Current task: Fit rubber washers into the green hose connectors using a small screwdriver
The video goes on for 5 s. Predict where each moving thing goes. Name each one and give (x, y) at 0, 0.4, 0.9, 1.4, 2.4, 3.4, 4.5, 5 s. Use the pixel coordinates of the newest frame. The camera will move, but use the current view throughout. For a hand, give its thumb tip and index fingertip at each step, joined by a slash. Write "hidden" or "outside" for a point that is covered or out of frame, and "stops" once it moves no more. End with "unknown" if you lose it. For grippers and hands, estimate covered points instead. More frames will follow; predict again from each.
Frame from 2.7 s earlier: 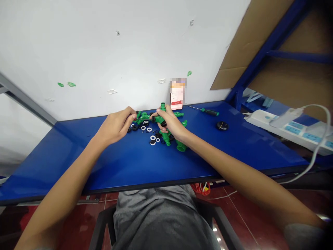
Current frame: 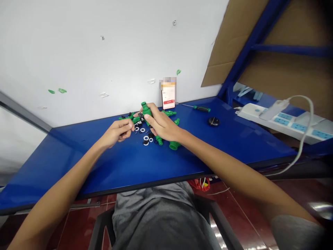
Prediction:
small red-handled screwdriver: (133, 126) (135, 129) (135, 127) (136, 124) (131, 132) (138, 125) (136, 124) (125, 134)
left hand: (134, 124)/(132, 132) (138, 129)/(134, 136) (138, 128)/(137, 133) (134, 129)/(133, 133) (136, 129)/(134, 135) (134, 129)/(137, 132) (133, 127)/(133, 132) (128, 122)/(129, 124)

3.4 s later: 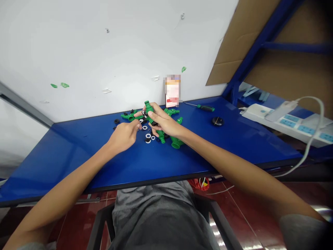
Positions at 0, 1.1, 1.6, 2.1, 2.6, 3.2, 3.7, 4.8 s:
green hose splitter connector: (149, 112) (149, 112) (148, 112) (143, 118) (143, 122) (141, 119) stops
small red-handled screwdriver: (140, 122) (139, 121) (128, 131) hidden hidden hidden hidden hidden
left hand: (137, 126)/(140, 129) (136, 124)/(136, 128) (131, 119)/(131, 121) (140, 118)/(136, 124) (142, 122)/(135, 128) (139, 122)/(138, 118) (135, 112)/(134, 130) (139, 120)/(139, 116)
right hand: (146, 111)/(145, 111) (144, 111)/(144, 110) (144, 112)/(142, 108) (139, 121)/(137, 114) (139, 126)/(138, 122) (137, 119)/(132, 117) (138, 122)/(136, 111) (137, 120)/(136, 114)

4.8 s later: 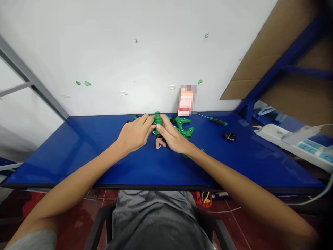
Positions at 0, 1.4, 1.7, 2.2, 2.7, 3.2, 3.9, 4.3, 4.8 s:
green hose splitter connector: (158, 122) (168, 120) (168, 120) (168, 121) (168, 121) (168, 120) (170, 114) stops
small red-handled screwdriver: hidden (134, 132) (136, 107) (144, 112) (145, 115) (146, 117) (145, 118) stops
left hand: (155, 125)/(154, 121) (129, 135)/(126, 137) (130, 106)/(131, 111) (138, 112)/(140, 115) (140, 114)/(140, 116) (143, 115)/(140, 120) (146, 115)/(140, 122) (146, 118)/(140, 127) (145, 121)/(140, 128)
right hand: (153, 125)/(151, 118) (169, 114)/(163, 117) (168, 114)/(164, 117) (167, 114)/(163, 118) (167, 114)/(162, 118) (164, 115)/(165, 118) (163, 116)/(164, 112) (162, 120)/(163, 112) (162, 119)/(163, 114)

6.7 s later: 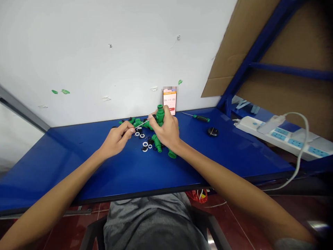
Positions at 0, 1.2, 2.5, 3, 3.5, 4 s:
green hose splitter connector: (160, 115) (158, 117) (150, 123) (143, 129) (147, 126) (146, 126)
small red-handled screwdriver: (135, 128) (133, 129) (128, 126) (128, 131) (117, 135) (120, 139)
small black plastic knob: (154, 117) hidden hidden hidden (128, 139) (128, 141)
left hand: (134, 128)/(132, 134) (136, 131)/(131, 132) (139, 131)/(137, 126) (140, 134)/(140, 129) (132, 144)/(127, 138) (132, 142)/(130, 138)
right hand: (149, 115)/(155, 115) (148, 118)/(153, 116) (137, 122)/(145, 123) (130, 129)/(138, 129) (136, 127)/(142, 127) (137, 128)/(141, 127)

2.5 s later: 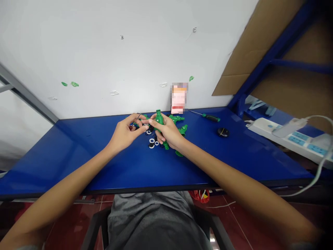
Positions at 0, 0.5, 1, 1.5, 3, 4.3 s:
green hose splitter connector: (159, 119) (152, 125) (156, 123) (154, 123) (157, 127) (154, 131)
small red-handled screwdriver: (136, 122) (136, 127) (125, 130) (127, 135) (130, 128) (131, 133)
small black plastic knob: hidden hidden (135, 135) (135, 137) (142, 127) (142, 131)
left hand: (147, 127)/(145, 122) (148, 131)/(148, 125) (139, 140)/(134, 134) (139, 138)/(137, 134) (128, 131)/(131, 135) (129, 134)/(131, 139)
right hand: (147, 118)/(154, 120) (140, 125)/(146, 125) (145, 123)/(150, 123) (145, 124)/(149, 123) (143, 130)/(147, 130) (143, 132)/(145, 132)

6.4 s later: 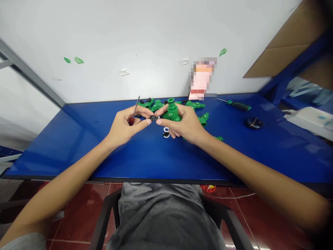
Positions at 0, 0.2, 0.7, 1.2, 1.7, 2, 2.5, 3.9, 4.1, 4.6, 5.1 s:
green hose splitter connector: (172, 112) (172, 114) (169, 115) (168, 116) (170, 113) (169, 112) (163, 118) (160, 118) (159, 119) (160, 116) (166, 115)
small red-handled screwdriver: (134, 115) (136, 117) (136, 122) (137, 122) (135, 116) (131, 115) (133, 119) (132, 116) (132, 119) (132, 116) (125, 117)
small black plastic knob: (154, 117) (153, 120) (151, 122) (150, 123) (153, 117) (150, 116) (155, 116) (152, 117) (152, 118) (152, 117) (148, 113)
left hand: (154, 122)/(151, 115) (152, 124)/(151, 117) (149, 127)/(150, 122) (149, 126)/(151, 122) (156, 121)/(153, 115) (154, 118)/(150, 114) (156, 120)/(156, 115) (154, 119)/(151, 116) (156, 120)/(154, 117) (154, 117)/(154, 113) (147, 113)/(150, 109)
right hand: (153, 122)/(158, 117) (153, 123)/(158, 118) (151, 122)/(158, 120) (152, 123)/(155, 119) (151, 122)/(158, 117) (157, 115)/(158, 115) (161, 110)/(148, 113) (156, 115)/(147, 114) (154, 118)/(148, 116) (155, 116)/(150, 113) (167, 105)/(149, 109)

